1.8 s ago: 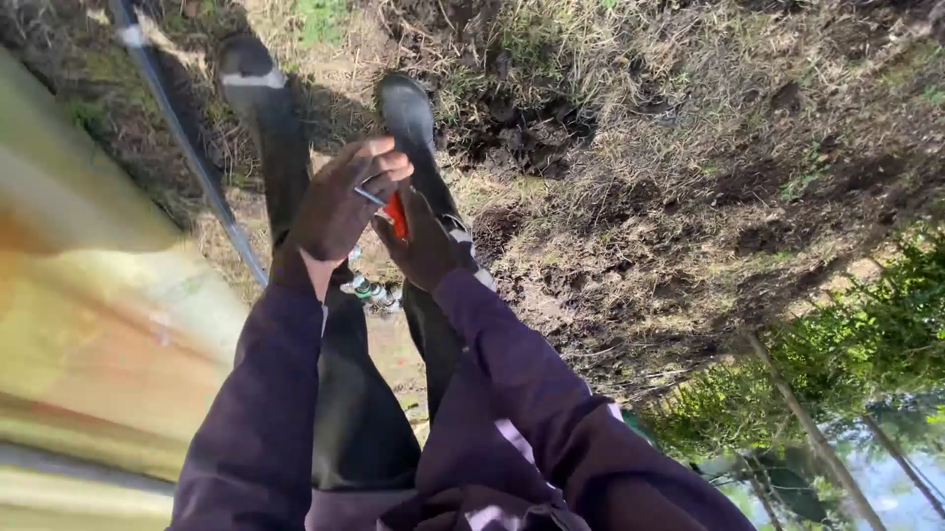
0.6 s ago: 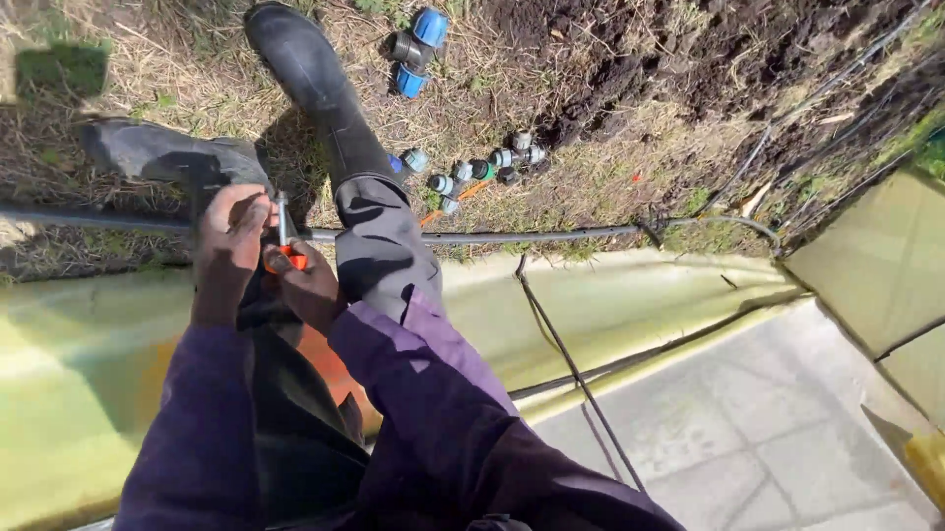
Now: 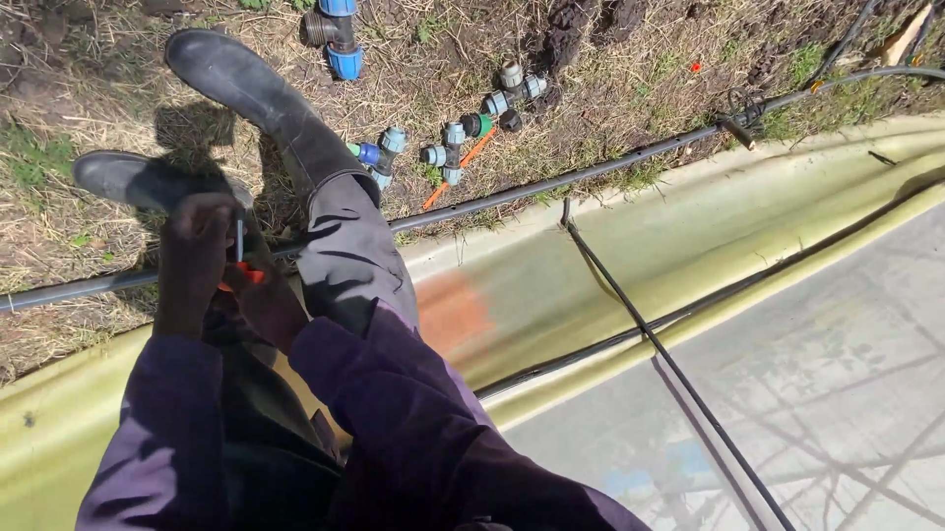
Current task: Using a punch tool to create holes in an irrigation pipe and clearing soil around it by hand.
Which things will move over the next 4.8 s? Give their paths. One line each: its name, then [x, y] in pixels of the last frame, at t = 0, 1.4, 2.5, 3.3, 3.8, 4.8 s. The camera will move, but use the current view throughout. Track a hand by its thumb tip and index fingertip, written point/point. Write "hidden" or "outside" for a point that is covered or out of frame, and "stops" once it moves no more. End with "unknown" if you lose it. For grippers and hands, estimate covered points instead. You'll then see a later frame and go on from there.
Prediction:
orange-handled punch tool: [242, 265] [200, 270] [201, 270] [200, 273] [207, 268] [222, 239]
left hand: [223, 211]/[234, 203] [153, 225]/[159, 210] [169, 219]/[165, 206] [173, 217]/[170, 204] [170, 217]/[164, 205] [93, 262]/[101, 252]
right hand: [219, 264]/[219, 263] [182, 259]/[189, 292] [184, 268]/[181, 294] [184, 269]/[182, 291] [191, 269]/[187, 290] [200, 237]/[216, 226]

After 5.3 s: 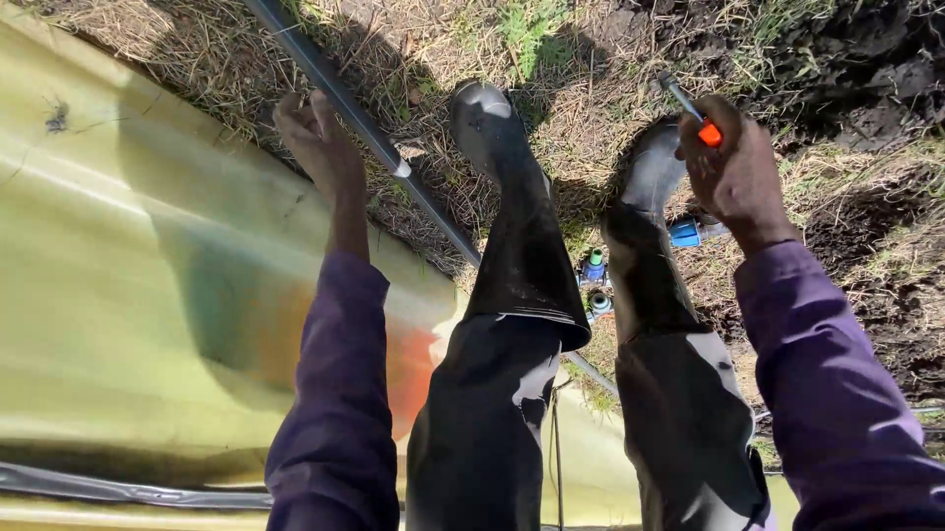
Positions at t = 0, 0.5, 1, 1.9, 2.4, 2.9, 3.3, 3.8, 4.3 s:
orange-handled punch tool: [701, 122] [755, 31] [734, 63] [612, 82] [604, 83] [654, 155] [882, 517] outside outside
black irrigation pipe: [362, 125] [393, 156] [393, 145] [340, 82] stops
left hand: [320, 100]/[304, 101] [322, 37]/[272, 52] [324, 29]/[288, 36] [559, 38]/[554, 22] [560, 49]/[556, 30] [619, 94]/[620, 51] [855, 388]/[856, 336] outside/[900, 507] outside
right hand: [695, 112]/[696, 130] [739, 24]/[735, 25] [705, 80]/[719, 67] [621, 93]/[608, 88] [602, 99]/[597, 96] [623, 172]/[635, 174] outside outside outside

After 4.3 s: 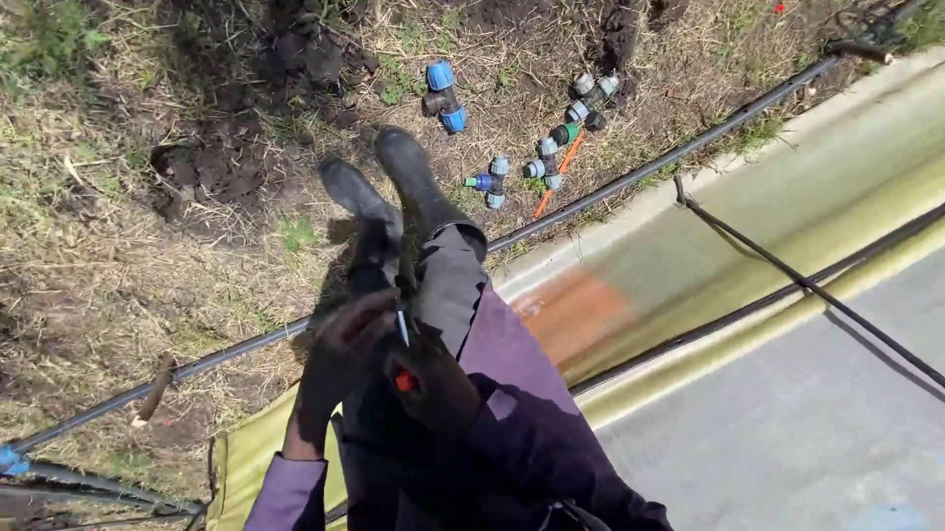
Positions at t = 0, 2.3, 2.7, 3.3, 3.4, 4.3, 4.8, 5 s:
orange-handled punch tool: [405, 366] hidden hidden [691, 110] [676, 115] [456, 170] [330, 227] [336, 235]
thin orange hacksaw blade: [558, 174] [538, 166] [536, 164] [532, 159] [546, 152] [74, 467] stops
left hand: [392, 313]/[396, 288] [563, 158]/[556, 162] [554, 169]/[549, 170] [573, 136]/[551, 136] [574, 137]/[554, 141] [396, 223]/[402, 217] [192, 301]/[207, 288] [214, 291]/[229, 279]

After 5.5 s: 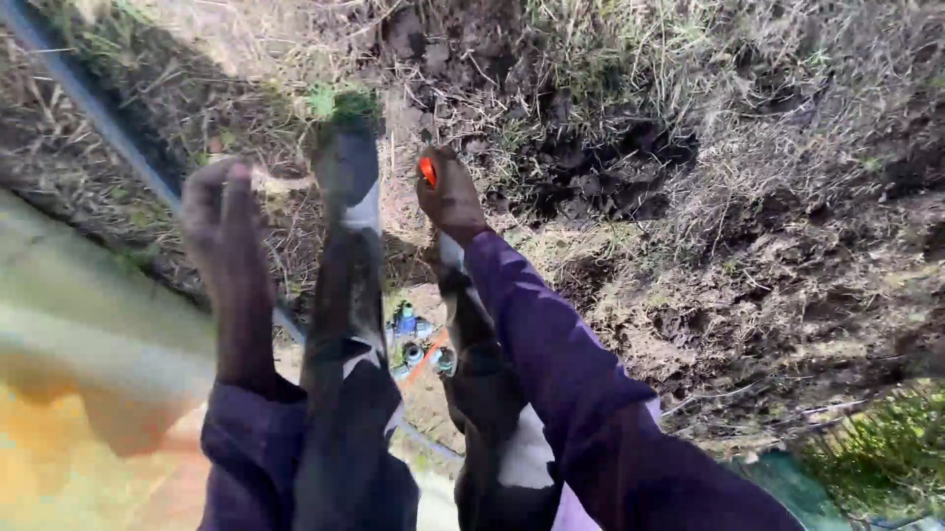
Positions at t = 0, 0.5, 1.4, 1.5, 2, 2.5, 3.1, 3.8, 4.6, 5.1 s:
orange-handled punch tool: [427, 170] [541, 28] [542, 40] [523, 44] [518, 37] [535, 34] [281, 111] [174, 90] [195, 109] [198, 108]
black irrigation pipe: [125, 148] [216, 198] [104, 87] hidden hidden hidden [88, 107] [79, 96] [91, 105] [87, 105]
left hand: [240, 166]/[240, 171] [147, 130]/[130, 132] [152, 122]/[111, 109] [194, 63]/[154, 40] unknown
right hand: [418, 182]/[417, 175] [550, 18]/[539, 21] [532, 41]/[533, 36] [511, 53]/[519, 44] [510, 36]/[516, 27] [540, 31]/[524, 30] [266, 117]/[253, 97] [149, 92]/[138, 91] [182, 110]/[168, 101] [191, 106]/[175, 95]

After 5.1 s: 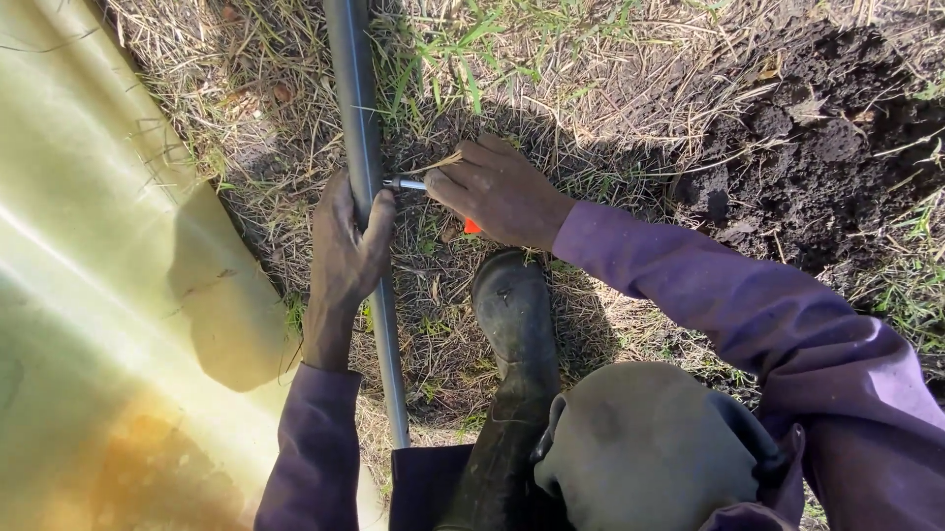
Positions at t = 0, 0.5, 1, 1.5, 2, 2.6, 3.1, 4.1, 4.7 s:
orange-handled punch tool: [450, 204] [450, 203] [444, 205] [450, 181] [421, 211] [427, 186] [419, 216] [415, 201] [429, 177]
black irrigation pipe: [365, 184] [367, 184] [363, 184] [360, 182] [348, 190] [345, 180] [350, 200] [341, 180] [346, 180]
left hand: [388, 198]/[384, 194] [389, 197]/[382, 198] [387, 199]/[382, 193] [386, 206]/[380, 191] [383, 227]/[374, 191] [375, 222]/[367, 193] [377, 234]/[365, 199] [372, 232]/[361, 200] [380, 227]/[365, 204]
right hand: [445, 199]/[436, 183] [439, 193]/[433, 179] [437, 195]/[433, 188] [416, 184]/[418, 204] [421, 201]/[427, 195] [392, 191]/[393, 207] [402, 205]/[406, 212] [405, 200]/[406, 198] [394, 188]/[396, 208]

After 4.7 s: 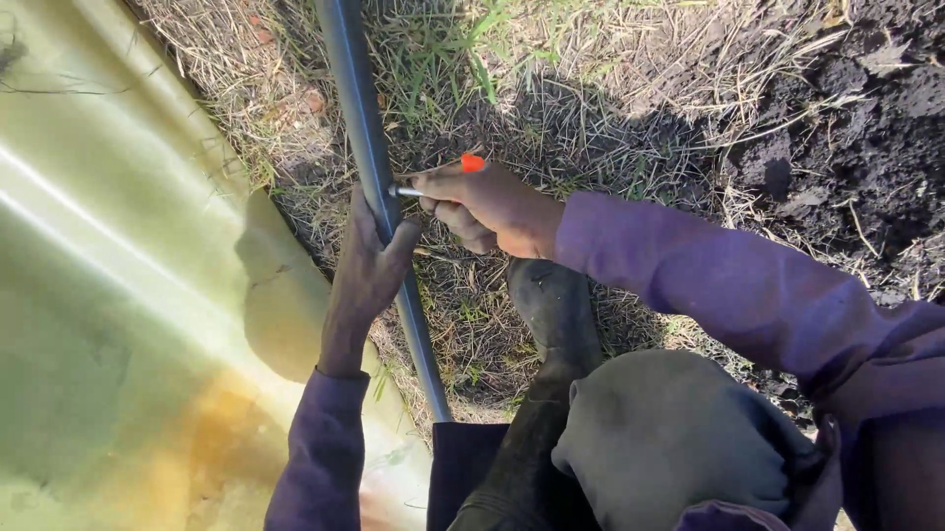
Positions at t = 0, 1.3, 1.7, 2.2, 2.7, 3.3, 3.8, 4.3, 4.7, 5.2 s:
orange-handled punch tool: [455, 180] [436, 227] [434, 188] [458, 215] [504, 204] [590, 224] [619, 248] [621, 291] [634, 308] [641, 319]
black irrigation pipe: [380, 189] [372, 195] [367, 190] [389, 192] [394, 186] [391, 183] [395, 187] [421, 218] stops
left hand: [413, 231]/[400, 210] [407, 237]/[394, 200] [401, 235]/[392, 196] [423, 232]/[412, 196] [427, 226]/[416, 187] [419, 195]/[388, 173] [437, 192]/[370, 186] [571, 305]/[571, 265] [574, 320]/[571, 290] [595, 334]/[590, 313]
right hand: [422, 193]/[425, 212] [432, 228]/[438, 216] [403, 189]/[410, 214] [436, 212]/[421, 196] [474, 196]/[469, 220] [561, 214]/[550, 236] [589, 239]/[576, 260] [594, 285]/[576, 310] [609, 302]/[601, 332] [616, 311]/[610, 344]

